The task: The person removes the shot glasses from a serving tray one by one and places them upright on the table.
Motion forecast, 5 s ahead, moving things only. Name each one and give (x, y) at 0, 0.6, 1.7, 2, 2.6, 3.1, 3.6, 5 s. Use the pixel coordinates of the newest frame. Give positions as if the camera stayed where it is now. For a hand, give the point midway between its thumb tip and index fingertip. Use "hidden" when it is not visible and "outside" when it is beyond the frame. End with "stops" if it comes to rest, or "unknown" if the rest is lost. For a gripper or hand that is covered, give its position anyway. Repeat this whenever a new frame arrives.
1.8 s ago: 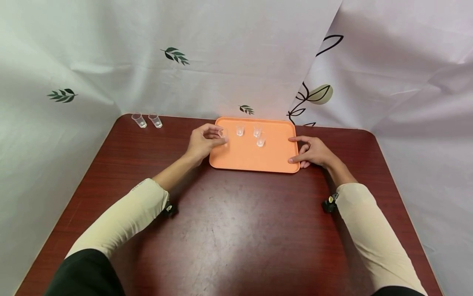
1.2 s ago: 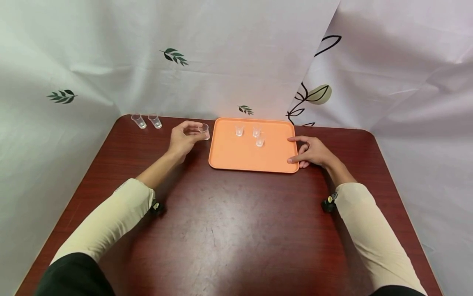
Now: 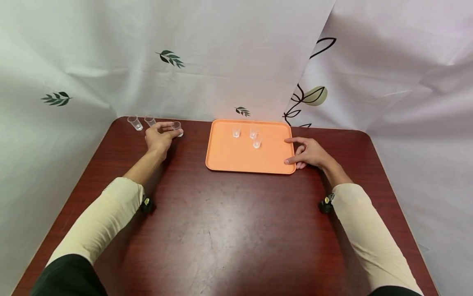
clear shot glass: (178, 129) (170, 127) (164, 125) stops
left hand: (173, 126) (164, 123) (158, 122) (157, 122) (156, 126) (153, 129) (155, 131) (181, 127)

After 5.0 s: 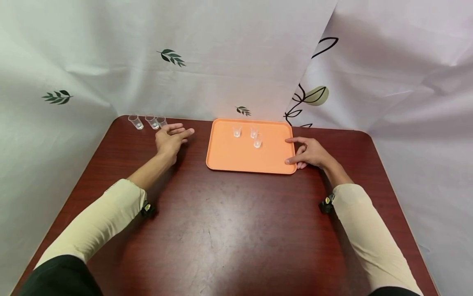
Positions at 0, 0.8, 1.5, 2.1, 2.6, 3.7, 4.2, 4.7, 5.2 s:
clear shot glass: (237, 132) (237, 132) (237, 132) (237, 132) (237, 131) (236, 130) (229, 130) (220, 133) (211, 133)
left hand: (182, 126) (206, 127) (218, 128) (227, 128) (232, 127) (233, 127) (227, 127) (217, 128) (208, 128)

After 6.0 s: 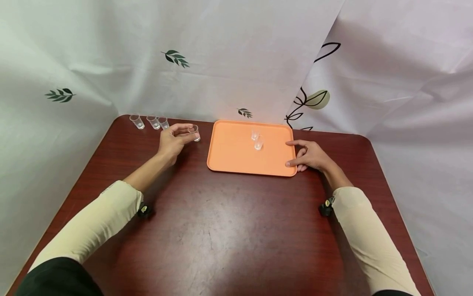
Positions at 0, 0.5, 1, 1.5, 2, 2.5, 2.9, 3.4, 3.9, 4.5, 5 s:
clear shot glass: (195, 134) (184, 135) (175, 135) (165, 136) (152, 136) (143, 134) (137, 134) (132, 134) (129, 133) stops
left hand: (191, 129) (180, 132) (171, 133) (159, 132) (146, 131) (135, 129) (129, 129) (124, 129) (122, 129) (121, 130) (120, 136)

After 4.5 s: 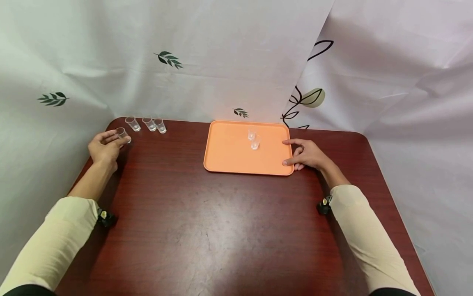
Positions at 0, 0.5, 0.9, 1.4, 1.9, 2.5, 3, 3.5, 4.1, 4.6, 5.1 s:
left hand: (117, 133) (116, 139) (123, 141) (137, 141) (159, 140) (189, 138) (213, 138) (229, 139) (242, 140) (248, 141) (252, 142)

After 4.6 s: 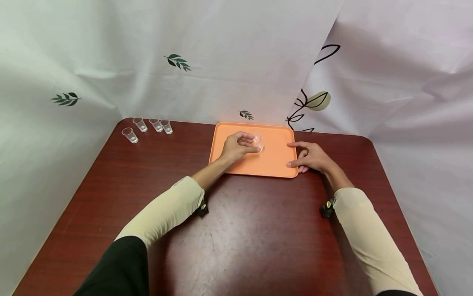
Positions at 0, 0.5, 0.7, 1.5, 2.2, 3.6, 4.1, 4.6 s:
clear shot glass: (260, 146) (260, 146) (261, 145) (255, 144) (244, 144) (215, 140) (207, 139) (195, 140)
left hand: (253, 143) (257, 144) (259, 143) (253, 142) (242, 141) (212, 134) (202, 136) (191, 137)

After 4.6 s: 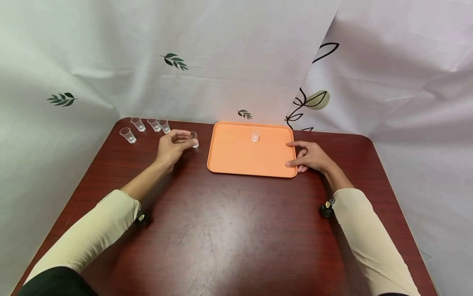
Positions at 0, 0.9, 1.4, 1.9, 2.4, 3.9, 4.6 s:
clear shot glass: (194, 140) (173, 139) (162, 139) (156, 137) (150, 136) (145, 135) (145, 135)
left hand: (189, 137) (167, 135) (155, 135) (149, 134) (143, 132) (142, 141) (161, 140)

